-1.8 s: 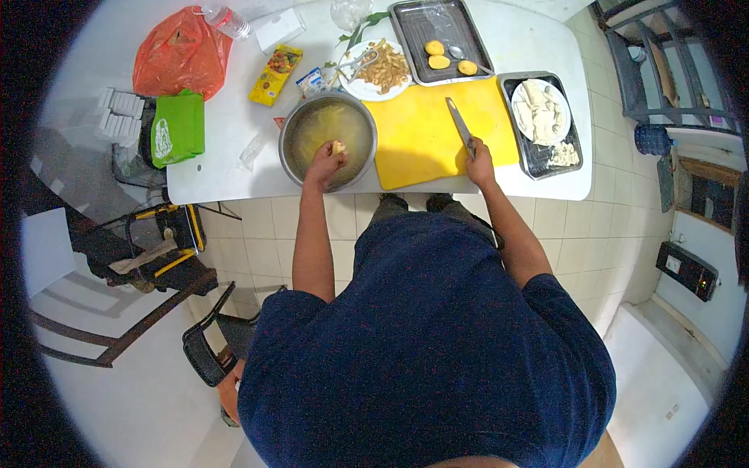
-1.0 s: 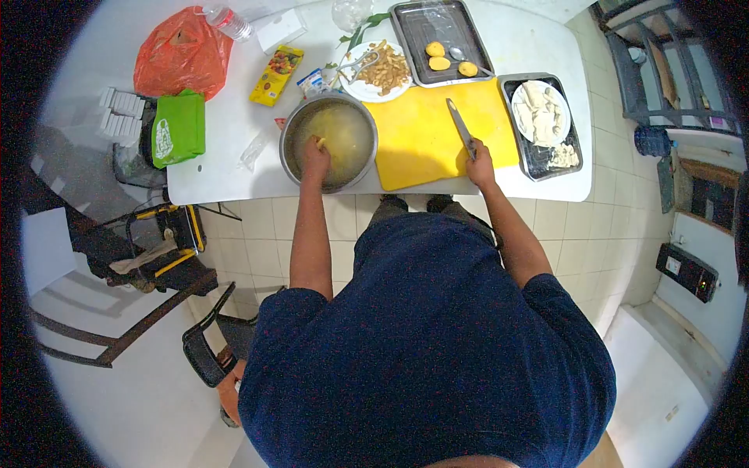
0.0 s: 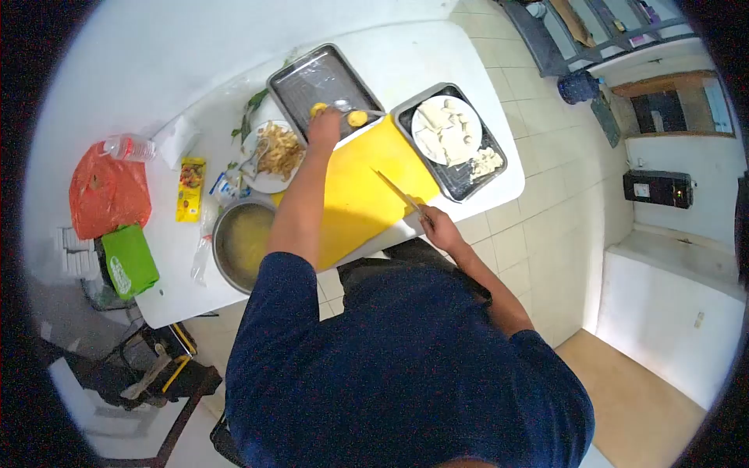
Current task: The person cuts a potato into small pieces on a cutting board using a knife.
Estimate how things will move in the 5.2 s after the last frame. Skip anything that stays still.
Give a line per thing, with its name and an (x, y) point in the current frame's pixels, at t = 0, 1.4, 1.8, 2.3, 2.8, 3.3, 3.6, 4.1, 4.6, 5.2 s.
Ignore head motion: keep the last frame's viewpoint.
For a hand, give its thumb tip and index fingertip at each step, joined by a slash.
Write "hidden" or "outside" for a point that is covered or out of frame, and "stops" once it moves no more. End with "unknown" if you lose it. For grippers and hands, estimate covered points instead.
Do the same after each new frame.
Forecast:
kitchen knife: (401, 194) (403, 193) (405, 191) (369, 196) (357, 205) (352, 211) (353, 209) (354, 208) (353, 206) (352, 200)
peeled potato: hidden hidden (332, 113) (343, 197) stops
left hand: (333, 120)/(335, 115) (337, 118)/(339, 118) (337, 125)/(331, 116) (341, 202)/(330, 196) (335, 191)/(339, 185) (333, 190)/(334, 189) (335, 188)/(335, 188) (335, 189)/(334, 189) (334, 191)/(334, 191) (335, 176)/(337, 171)
right hand: (422, 219)/(420, 207) (423, 218)/(423, 207) (426, 214)/(425, 204) (393, 217)/(393, 209) (371, 230)/(374, 222) (363, 234)/(367, 230) (363, 234)/(368, 229) (365, 235)/(367, 230) (364, 230)/(366, 227) (360, 221)/(365, 219)

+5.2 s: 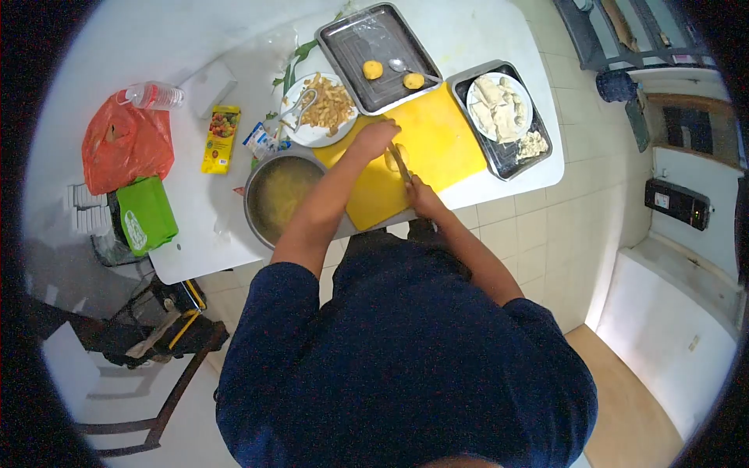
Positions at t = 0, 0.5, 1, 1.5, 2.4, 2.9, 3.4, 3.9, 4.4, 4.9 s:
kitchen knife: (400, 164) (435, 160) (447, 169) (435, 166) (409, 178) stops
peeled potato: (392, 159) (393, 160) (395, 161) (397, 168) (401, 178) (400, 174) stops
peeled potato half: hidden hidden (400, 92) (392, 72) stops
left hand: (386, 137)/(389, 132) (402, 171)/(409, 151) (396, 113)/(388, 92) (390, 170)/(395, 163) (397, 175)/(395, 173) (396, 174)/(396, 174) (393, 173)/(394, 174) (390, 162)/(391, 162) (391, 163)/(390, 163) (393, 157)/(399, 148)
right hand: (407, 186)/(411, 184) (441, 186)/(446, 189) (453, 197)/(456, 200) (445, 193)/(448, 194) (425, 209)/(429, 206) (424, 213)/(424, 205) (421, 208)/(424, 198) (421, 201)/(424, 202) (419, 203)/(421, 196) (418, 200)/(422, 194)

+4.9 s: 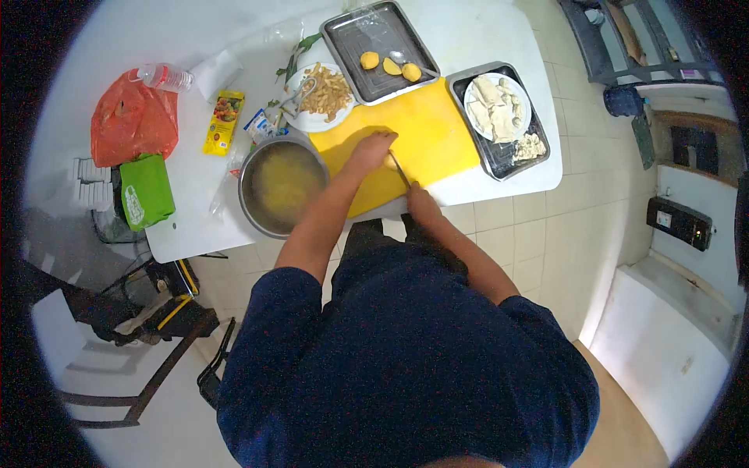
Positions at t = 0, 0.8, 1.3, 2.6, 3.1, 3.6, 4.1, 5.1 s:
kitchen knife: (400, 171) (429, 172) (414, 173) (419, 161) (414, 158) (422, 169) (412, 163) (410, 177)
peeled potato: (390, 160) (383, 161) (389, 168) (401, 147) (399, 145) hidden hidden (392, 166)
left hand: (386, 149)/(393, 140) (387, 164)/(383, 154) (387, 172)/(384, 169) (395, 146)/(398, 146) (396, 145)/(395, 144) (394, 147)/(394, 148) (394, 147)/(394, 147) (391, 171)/(384, 171)
right hand: (409, 194)/(414, 188) (440, 199)/(447, 198) (428, 197)/(435, 196) (431, 188)/(436, 188) (429, 183)/(432, 184) (439, 194)/(441, 195) (430, 188)/(432, 187) (426, 203)/(428, 196)

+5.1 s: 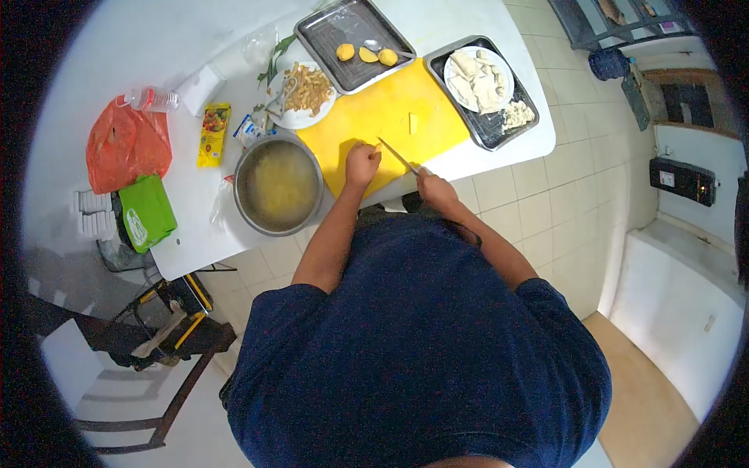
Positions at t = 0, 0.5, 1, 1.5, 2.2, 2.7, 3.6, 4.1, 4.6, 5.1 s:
kitchen knife: (400, 158) (393, 156) (393, 155) (392, 144) (389, 154) (387, 158) (400, 148) (410, 145) (408, 154) (405, 153)
left hand: (380, 155)/(373, 156) (380, 156)/(374, 158) (380, 155)/(374, 158) (379, 157)/(374, 158) (374, 151)/(370, 150) (372, 153)/(368, 152) (376, 154)/(368, 141) (381, 148)/(376, 144) (387, 157)/(381, 157) (394, 150)/(387, 139)
right hand: (420, 182)/(421, 175) (413, 180)/(414, 173) (416, 180)/(417, 177) (412, 168)/(413, 163) (410, 176)/(412, 175) (410, 181)/(412, 181) (420, 172)/(425, 173) (424, 170)/(430, 171) (424, 176)/(429, 176) (422, 177)/(426, 177)

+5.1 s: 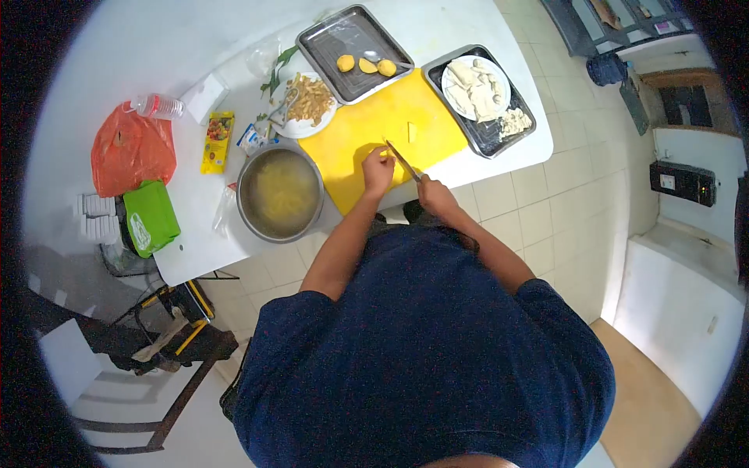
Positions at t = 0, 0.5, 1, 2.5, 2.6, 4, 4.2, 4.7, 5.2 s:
kitchen knife: (404, 161) (404, 163) (404, 162) (402, 163) (402, 163) (434, 152) (437, 157) (408, 174) (402, 160)
peeled potato: (386, 152) (389, 149) hidden hidden hidden hidden hidden (362, 151) (373, 153)
left hand: (393, 159)/(387, 148) (385, 152)/(390, 146) (381, 151)/(382, 152) (380, 153)/(384, 151) (381, 154)/(384, 151) (398, 152)/(407, 149) (398, 151)/(402, 149) (369, 155)/(359, 156) (375, 156)/(372, 158)
right hand: (421, 185)/(424, 185) (427, 192)/(428, 186) (427, 190)/(428, 185) (425, 190)/(427, 186) (425, 190)/(426, 185) (446, 175)/(450, 175) (445, 182)/(448, 186) (428, 195)/(432, 193) (420, 182)/(425, 180)

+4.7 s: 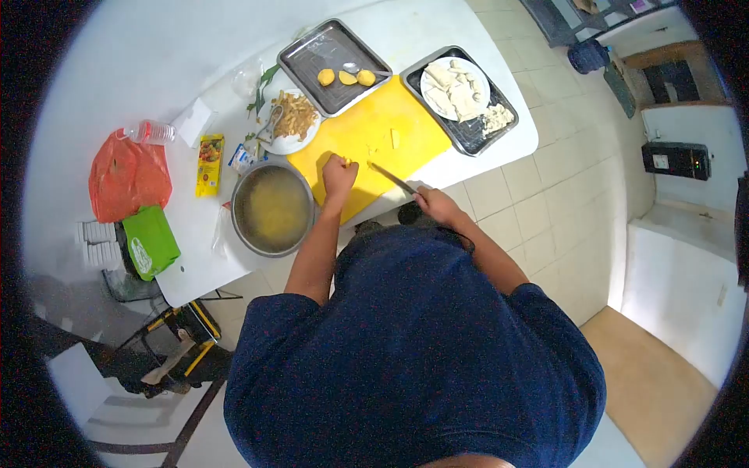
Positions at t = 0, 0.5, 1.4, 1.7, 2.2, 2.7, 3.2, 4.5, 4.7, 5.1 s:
kitchen knife: (394, 179) (387, 167) (372, 168) (374, 169) (378, 173) (376, 160) (373, 169) (377, 173) (380, 174) (370, 160)
peeled potato: (348, 161) (359, 162) stops
right hand: (415, 198)/(420, 195) (406, 186)/(412, 183) (393, 183)/(396, 184) (396, 187)/(399, 188) (402, 193)/(403, 191) (399, 178)/(403, 178) (395, 184)/(401, 185) (402, 192)/(404, 190) (410, 197)/(411, 193) (394, 179)/(396, 177)

